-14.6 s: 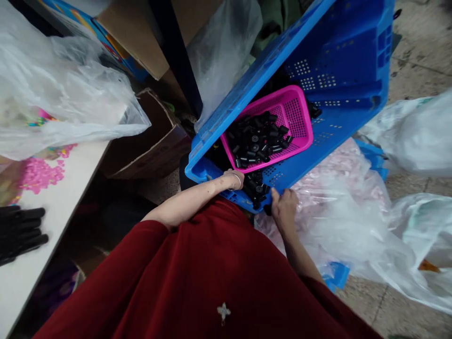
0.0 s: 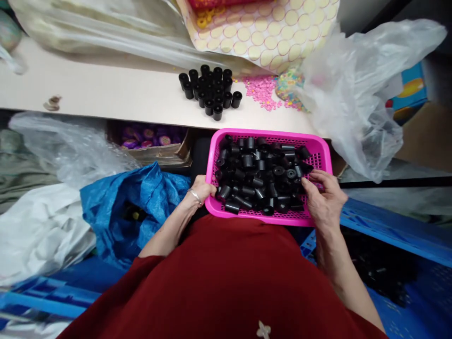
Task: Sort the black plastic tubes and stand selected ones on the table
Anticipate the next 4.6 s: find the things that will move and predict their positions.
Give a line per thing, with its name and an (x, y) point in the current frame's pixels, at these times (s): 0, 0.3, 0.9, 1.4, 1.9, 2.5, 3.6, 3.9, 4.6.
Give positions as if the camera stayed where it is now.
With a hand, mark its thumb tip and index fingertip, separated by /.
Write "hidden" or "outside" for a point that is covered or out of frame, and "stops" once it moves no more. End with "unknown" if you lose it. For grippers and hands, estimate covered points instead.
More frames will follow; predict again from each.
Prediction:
pink plastic basket: (268, 177) (273, 170) (270, 169) (280, 162) (287, 161) stops
black plastic tube: hidden hidden hidden hidden (282, 166) (275, 157) (287, 157) (285, 155) (279, 157)
left hand: (214, 191)/(214, 188) (217, 183)/(215, 181) (206, 174)/(201, 164) (212, 165)/(215, 159) (218, 162)/(223, 158) (236, 154)/(232, 151) (233, 153)/(227, 143) (242, 149)/(238, 145) (267, 160)/(263, 149)
right hand: (304, 179)/(306, 176) (317, 181)/(326, 177) (293, 163)/(294, 161) (267, 169)/(273, 172) (289, 162)/(281, 159) (277, 161)/(276, 148) (281, 164)/(286, 150) (280, 163)/(285, 146) (274, 164)/(276, 150)

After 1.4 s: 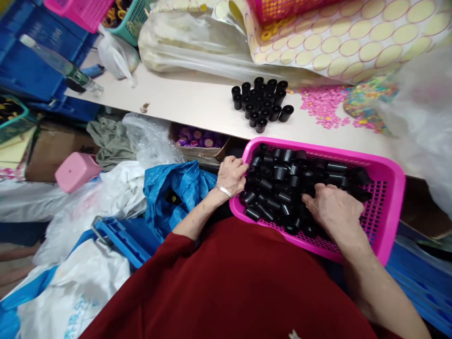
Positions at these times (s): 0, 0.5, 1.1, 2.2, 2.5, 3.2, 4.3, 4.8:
pink plastic basket: (314, 198) (324, 199) stops
black plastic tube: hidden hidden hidden hidden hidden (298, 179) (225, 122) (230, 117)
black plastic tube: hidden (324, 198) (313, 187) (334, 190) (331, 188) (320, 189) hidden hidden
left hand: (242, 174)/(248, 169) (250, 172)/(257, 169) (267, 173)/(265, 168) (269, 166)/(265, 156) (279, 166)/(275, 160) (301, 188)/(301, 174) (228, 126)/(222, 109) (213, 167)/(204, 163)
right hand: (306, 195)/(313, 199) (335, 197)/(325, 190) (314, 193)/(318, 177) (322, 195)/(335, 181) (320, 195)/(334, 177) (311, 194)/(318, 180) (305, 188)/(310, 179) unknown

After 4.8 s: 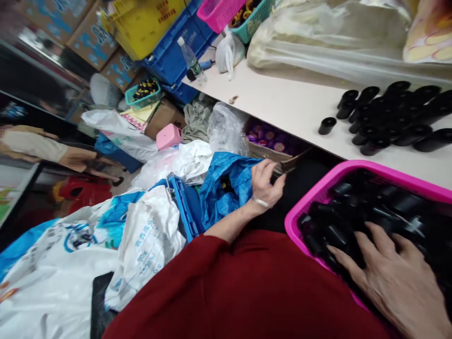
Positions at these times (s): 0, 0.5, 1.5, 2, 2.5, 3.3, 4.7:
blue woven bag: (227, 186) (234, 183) (258, 169) stops
black plastic tube: hidden hidden hidden hidden hidden (413, 240) (436, 235)

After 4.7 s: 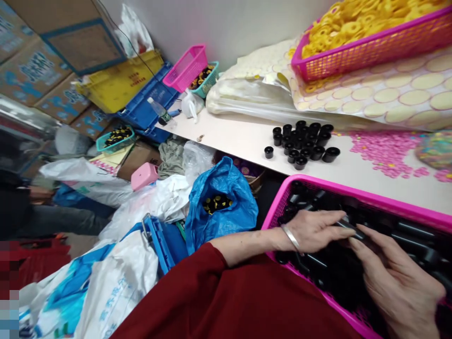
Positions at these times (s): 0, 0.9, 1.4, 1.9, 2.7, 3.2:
blue woven bag: (220, 202) (220, 202) (219, 204) (214, 210) (216, 219) (207, 212)
black plastic tube: (349, 225) (258, 142) (264, 147) stops
left hand: (353, 235)/(351, 218) (259, 146)/(262, 139) (223, 207)/(227, 207) (206, 236)/(212, 225) unknown
right hand: (354, 240)/(356, 224) (334, 248)/(334, 240) (282, 236)/(291, 241) (236, 228)/(225, 222) (245, 220)/(244, 227) (299, 220)/(298, 218)

